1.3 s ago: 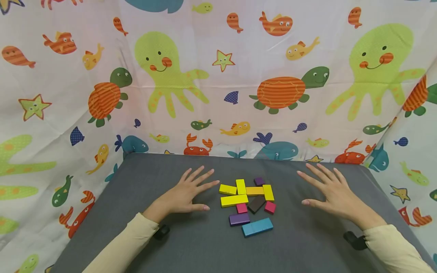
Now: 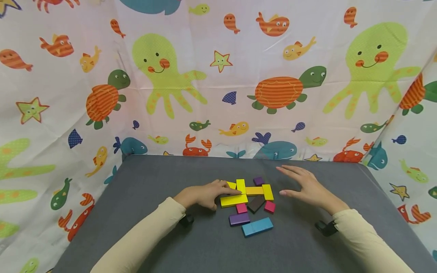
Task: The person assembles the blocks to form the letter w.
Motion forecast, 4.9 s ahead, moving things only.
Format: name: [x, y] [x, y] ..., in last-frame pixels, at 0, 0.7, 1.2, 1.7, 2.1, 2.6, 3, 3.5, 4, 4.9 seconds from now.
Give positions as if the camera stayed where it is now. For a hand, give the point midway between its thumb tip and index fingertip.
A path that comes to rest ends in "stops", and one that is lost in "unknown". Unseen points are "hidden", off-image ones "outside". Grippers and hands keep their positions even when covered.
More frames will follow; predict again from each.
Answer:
long yellow block: [234, 200] [234, 201] [228, 202] [217, 203] [208, 205] [201, 219] [198, 229] [199, 233] stops
short bright yellow block: [241, 186] [241, 186] [241, 185] [242, 185] [242, 184] [233, 188] [223, 193] [217, 194] [211, 194] [197, 203]
left hand: [230, 200] [237, 200] [231, 200] [221, 201] [211, 204] [206, 218] [202, 228] [203, 233] [201, 236] [198, 254]
right hand: [279, 180] [253, 181] [244, 184] [242, 186] [243, 184] [233, 187] [224, 192] [218, 194] [212, 193] [199, 202]

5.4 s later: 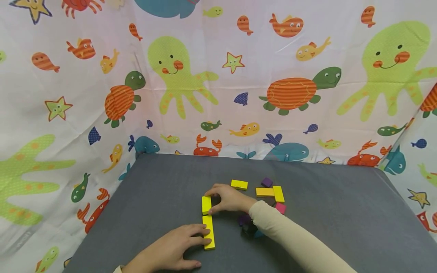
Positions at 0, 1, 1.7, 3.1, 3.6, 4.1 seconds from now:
right hand: [208, 203] [207, 205] [207, 206] [250, 196] [275, 201] [284, 208]

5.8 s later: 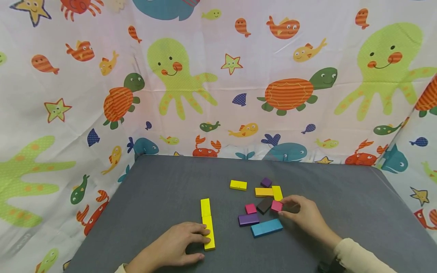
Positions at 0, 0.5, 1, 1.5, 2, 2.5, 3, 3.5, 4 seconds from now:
pink square block: [277, 206] [246, 226] [218, 252] [216, 257] stops
right hand: [281, 208] [250, 226] [222, 251] [220, 258] [218, 258] [218, 257] [228, 241] [270, 187] [282, 191]

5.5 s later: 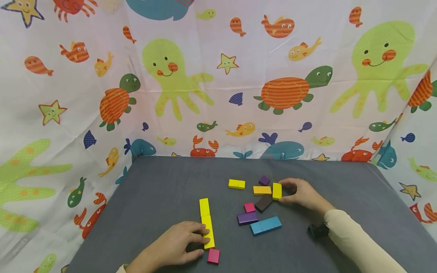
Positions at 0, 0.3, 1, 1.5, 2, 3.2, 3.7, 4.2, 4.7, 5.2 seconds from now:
short golden yellow block: [277, 191] [272, 193] [237, 220] [225, 236] [225, 238] stops
right hand: [279, 190] [275, 192] [240, 220] [228, 237] [228, 241] [226, 243] [226, 243] [236, 220] [248, 219] [248, 219]

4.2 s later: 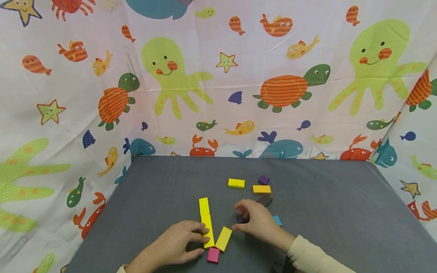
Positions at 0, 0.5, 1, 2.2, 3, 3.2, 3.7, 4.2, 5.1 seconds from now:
purple rectangular block: [244, 218] [244, 218] [247, 216] [247, 213] [235, 218] stops
right hand: [235, 219] [247, 218] [248, 218] [248, 212] [237, 216] stops

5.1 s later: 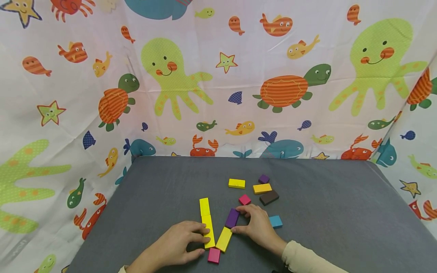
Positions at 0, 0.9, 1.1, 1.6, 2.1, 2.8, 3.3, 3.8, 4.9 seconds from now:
purple square block: [264, 179] [264, 179] [264, 179] [264, 179] [263, 178] [263, 179] [260, 180] [251, 192] [241, 204]
right hand: [234, 218] [238, 212] [242, 204] [266, 177] [265, 177] [265, 178] [262, 181] [254, 192] [244, 204]

